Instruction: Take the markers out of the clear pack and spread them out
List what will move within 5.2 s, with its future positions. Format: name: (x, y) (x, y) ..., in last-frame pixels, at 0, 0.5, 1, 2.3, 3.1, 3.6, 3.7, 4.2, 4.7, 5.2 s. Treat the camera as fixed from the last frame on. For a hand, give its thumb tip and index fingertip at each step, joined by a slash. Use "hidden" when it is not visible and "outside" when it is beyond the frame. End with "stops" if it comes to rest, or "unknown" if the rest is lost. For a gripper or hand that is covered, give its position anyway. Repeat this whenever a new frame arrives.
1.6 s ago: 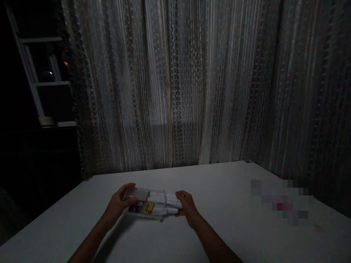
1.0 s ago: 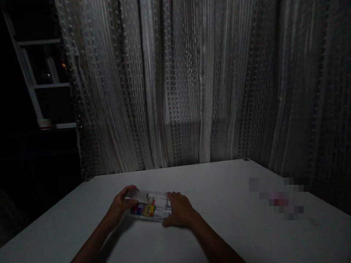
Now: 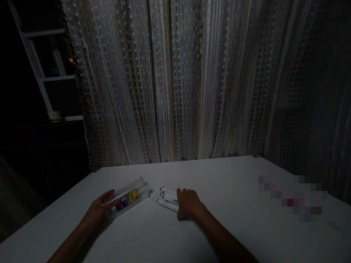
clear plastic marker pack with yellow label: (133, 188) (138, 177) (142, 173) stops
bunch of white markers with colored ends: (172, 202) (175, 199) (179, 199) (170, 217) (169, 220) (169, 214) stops
white marker with purple ends: (137, 188) (139, 173) (145, 171) stops
right hand: (181, 217)/(178, 194) (180, 212)/(180, 194) (170, 204)/(179, 186) (178, 193)/(181, 192) (175, 194)/(178, 186) (176, 198)/(179, 190) (176, 194)/(179, 188) stops

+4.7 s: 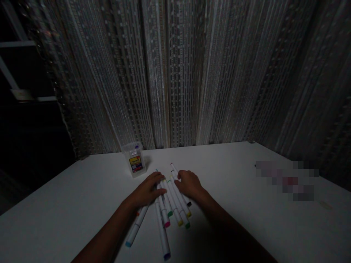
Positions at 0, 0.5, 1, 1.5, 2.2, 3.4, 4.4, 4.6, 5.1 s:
left hand: (165, 191)/(165, 177) (164, 194)/(163, 176) (162, 191)/(161, 175) (163, 188)/(162, 175) (167, 183)/(168, 173) (163, 189)/(161, 173) (158, 180)/(158, 172) stops
right hand: (176, 180)/(178, 177) (175, 181)/(177, 176) (174, 181)/(176, 178) (173, 183)/(175, 179) (174, 178)/(175, 176) (167, 193)/(166, 179) (165, 196)/(162, 185) (166, 192)/(164, 182) (175, 178)/(175, 176)

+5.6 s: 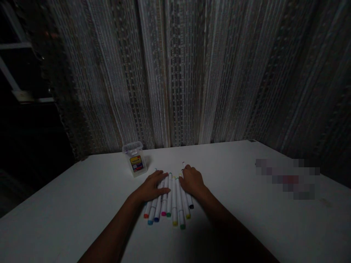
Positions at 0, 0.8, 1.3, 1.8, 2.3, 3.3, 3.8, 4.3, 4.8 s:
clear plastic marker pack with yellow label: (135, 160) (137, 158) (139, 164) (138, 164) (139, 169) stops
white marker with purple ends: hidden hidden hidden hidden (138, 165) (138, 166) (141, 145) (180, 183) (175, 189)
left hand: (168, 190)/(168, 174) (135, 149)/(128, 141) (136, 160)/(135, 152) (134, 160)/(137, 156) (136, 154)/(134, 153) (132, 157)/(134, 157) (128, 145)/(131, 143) (180, 204)/(188, 204) (176, 186)/(178, 178)

